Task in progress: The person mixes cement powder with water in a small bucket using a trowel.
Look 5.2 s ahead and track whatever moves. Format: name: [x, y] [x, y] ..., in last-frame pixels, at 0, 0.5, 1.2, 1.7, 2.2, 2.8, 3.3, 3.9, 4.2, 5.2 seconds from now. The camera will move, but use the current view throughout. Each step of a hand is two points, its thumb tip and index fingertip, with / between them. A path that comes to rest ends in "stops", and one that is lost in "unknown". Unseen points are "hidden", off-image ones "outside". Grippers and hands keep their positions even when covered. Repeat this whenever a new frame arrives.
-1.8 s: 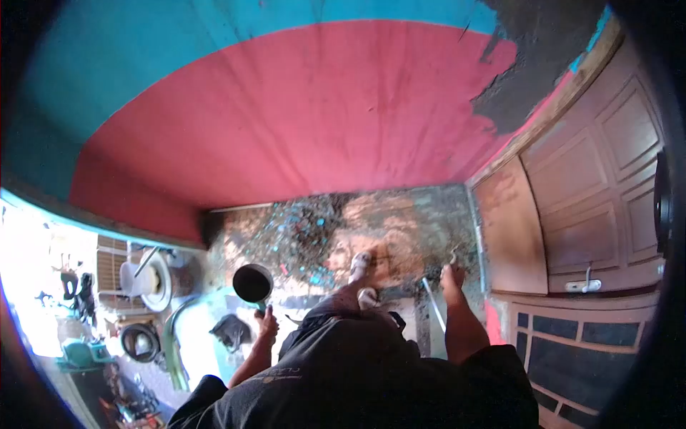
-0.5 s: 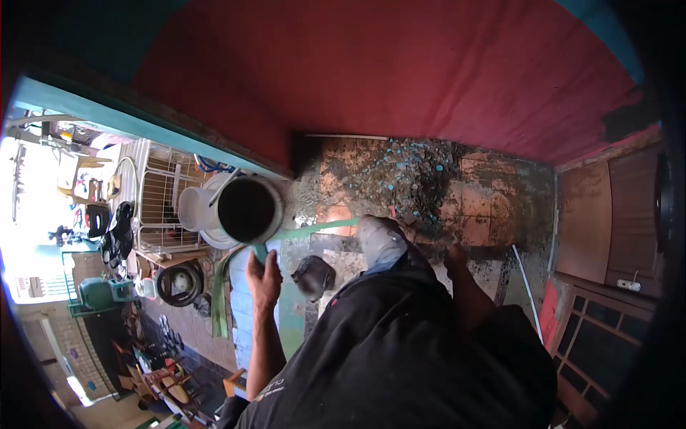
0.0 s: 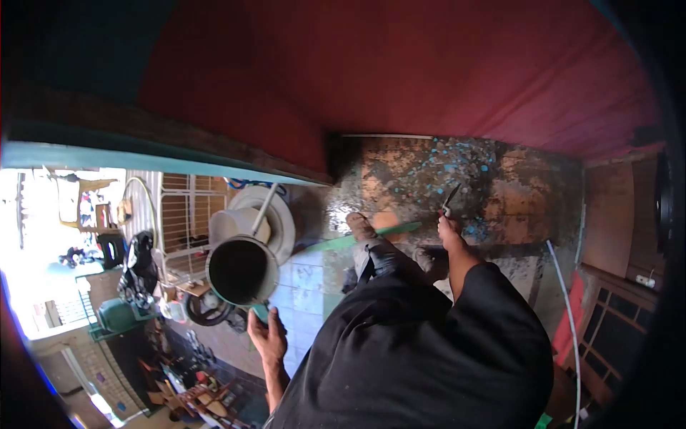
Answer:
teal plastic dipper with handle: [242, 272] [225, 235] [179, 265] [203, 245] [214, 238] [227, 232] [228, 230] [233, 232] [235, 234] [201, 242]
pointed trowel with pale handle: [450, 199] [389, 210] [357, 340] [356, 353] [319, 381] [292, 367] [290, 365] stops
left hand: [273, 307]/[271, 313] [236, 280]/[235, 280] [185, 288]/[186, 285] [207, 262]/[205, 257] [218, 254]/[219, 249] [228, 247]/[231, 243] [230, 245]/[232, 241] [235, 247]/[238, 244] [238, 249]/[238, 245] [203, 264]/[205, 263]
right hand: [440, 217]/[440, 221] [381, 217]/[381, 222] [349, 343]/[349, 341] [348, 357]/[342, 359] [302, 377]/[306, 377] [272, 387]/[267, 385] [268, 384]/[267, 382] [268, 386]/[265, 387] [264, 383]/[260, 384] [273, 373]/[274, 373]

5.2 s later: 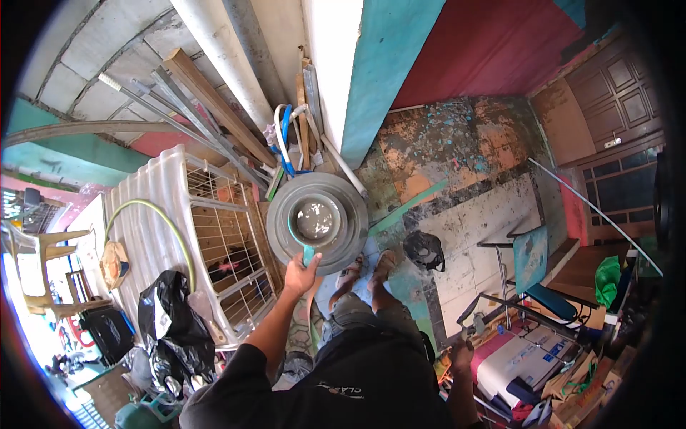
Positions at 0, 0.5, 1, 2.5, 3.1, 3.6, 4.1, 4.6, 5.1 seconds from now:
teal plastic dipper with handle: [314, 221] [319, 219] [373, 240] [390, 237] stops
pointed trowel with pale handle: [467, 313] [469, 322] [492, 319] [475, 236] [468, 241] [469, 250] [452, 263] [454, 260] [455, 257]
left hand: [320, 256]/[313, 260] [325, 259]/[319, 260] [372, 278]/[359, 280] [397, 251]/[389, 252] [399, 256]/[388, 255] [425, 263]/[417, 255] [424, 255]/[416, 252] [434, 272]/[429, 276] [431, 265]/[430, 269]
right hand: [461, 336]/[457, 340] [460, 343]/[456, 348] [478, 340]/[477, 341] [465, 255]/[463, 253] [459, 262]/[463, 256] [462, 269]/[464, 263] [460, 279]/[463, 272] stops

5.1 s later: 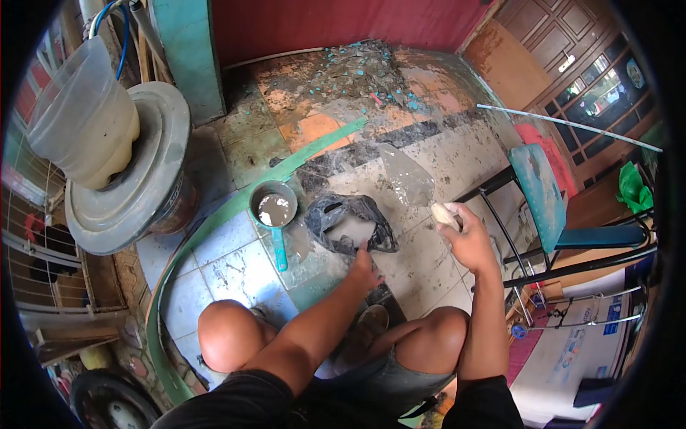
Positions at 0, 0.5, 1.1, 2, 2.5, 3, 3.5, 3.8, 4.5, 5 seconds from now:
pointed trowel with pale handle: [408, 178] [419, 174] [410, 135] [450, 156] [440, 156] [443, 162] [391, 199] [383, 213] [367, 231] [364, 233]
black plastic bag of cement: [349, 224] [349, 214] [360, 230] [375, 229] [372, 229] [377, 221] [362, 225] [368, 222] stops
left hand: [365, 243]/[368, 255] [376, 243]/[374, 250] [388, 271]/[379, 273] [348, 236]/[341, 231] [353, 237]/[345, 242] [347, 221]/[345, 220] [337, 215]/[332, 220] [340, 210]/[331, 214] [336, 207]/[341, 208] [346, 209]/[346, 211]
right hand: [441, 227]/[445, 211] [450, 226]/[454, 209] [403, 194]/[407, 191] [425, 180]/[423, 183] [421, 184]/[422, 188] [425, 189]/[426, 193] [433, 225]/[441, 227] [413, 229]/[420, 226] [389, 249]/[393, 245] [382, 252]/[387, 245]

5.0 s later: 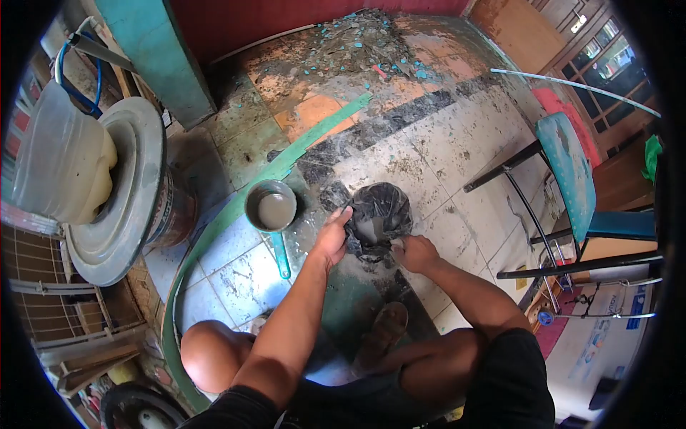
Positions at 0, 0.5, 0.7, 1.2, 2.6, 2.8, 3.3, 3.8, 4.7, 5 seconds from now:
pointed trowel with pale handle: [374, 231] [381, 249] [379, 249] [386, 248] [385, 257] [390, 257] [402, 259] [399, 247] [385, 228] [382, 228]
black plastic bag of cement: [378, 220] [374, 221] [372, 222] [386, 220] [370, 227] [366, 221] [383, 218] [393, 221] [387, 227] [377, 231]
left hand: [349, 208]/[351, 206] [352, 212]/[349, 211] [345, 220]/[341, 217] [356, 226]/[359, 217] [349, 260]/[338, 238] [361, 238]/[336, 230] [372, 232]/[345, 200] [363, 240]/[385, 201] [347, 238]/[354, 227] [343, 245]/[349, 227]
right hand: [396, 251]/[402, 240] [385, 253]/[389, 251] [385, 251]/[389, 251] [385, 252]/[390, 244] [391, 256]/[399, 242] [377, 249]/[379, 222] [424, 209]/[422, 210] [409, 244]/[429, 243] [407, 249]/[413, 255] [417, 251]/[422, 254]

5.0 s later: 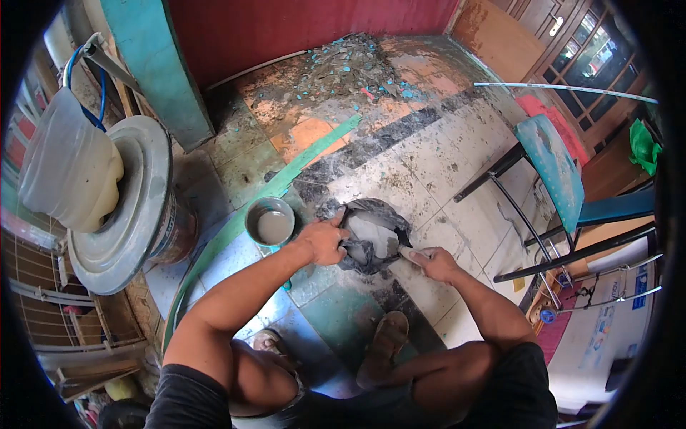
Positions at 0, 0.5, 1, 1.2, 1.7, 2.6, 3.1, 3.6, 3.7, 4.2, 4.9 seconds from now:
teal plastic dipper with handle: [270, 222] [270, 222] [270, 222] [270, 222] [267, 221] [299, 229] [304, 224] [297, 219] [297, 218] [256, 242] [260, 264]
pointed trowel with pale handle: [376, 234] [375, 234] [360, 218] [328, 213] [266, 225] [274, 238] [270, 228] [292, 219] [300, 214] [360, 198] [380, 234]
left hand: [340, 253]/[345, 237] [331, 252]/[338, 234] [316, 246]/[313, 232] [297, 248]/[281, 233] [289, 262]/[284, 259] [300, 274]/[295, 270] [303, 268]/[300, 264] [300, 262]/[297, 258] [297, 261]/[294, 257] [256, 290]/[250, 292] [266, 310]/[261, 312]
right hand: [411, 256]/[417, 260] [418, 253]/[423, 257] [424, 236]/[426, 244] [398, 221]/[405, 232] [330, 216]/[341, 216] [328, 227]/[346, 218] [333, 229]/[338, 221] [358, 227]/[368, 217] [365, 221]/[375, 221] [431, 224]/[431, 232] [416, 258]/[428, 248]

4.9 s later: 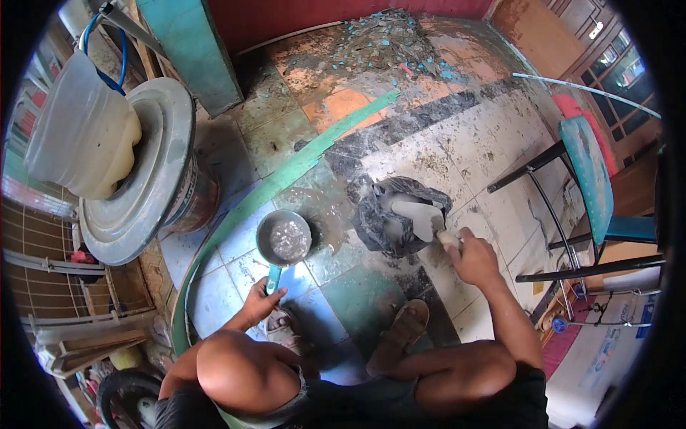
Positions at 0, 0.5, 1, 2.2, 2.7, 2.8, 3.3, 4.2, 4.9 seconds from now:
teal plastic dipper with handle: [284, 238] [287, 239] [287, 239] [287, 239] [287, 239] [287, 239] [287, 239] [280, 240] [306, 253]
pointed trowel with pale handle: [420, 219] [419, 205] [424, 246] [408, 223] [405, 220] [409, 218] [413, 218] [369, 220] [323, 249]
left hand: [286, 288]/[280, 289] [293, 261]/[273, 236] [385, 266]/[402, 222] [401, 251]/[391, 256] [379, 251]/[374, 252] [381, 248]/[376, 251] [378, 243]/[375, 244] [283, 274]/[280, 277] [317, 289]/[309, 299]
right hand: [452, 248]/[464, 238] [443, 237]/[443, 225] [427, 258]/[432, 244] [423, 254]/[424, 249] [443, 246]/[439, 244] [445, 246]/[441, 245] [458, 250]/[454, 244] [449, 251]/[442, 240] [361, 243]/[374, 237]

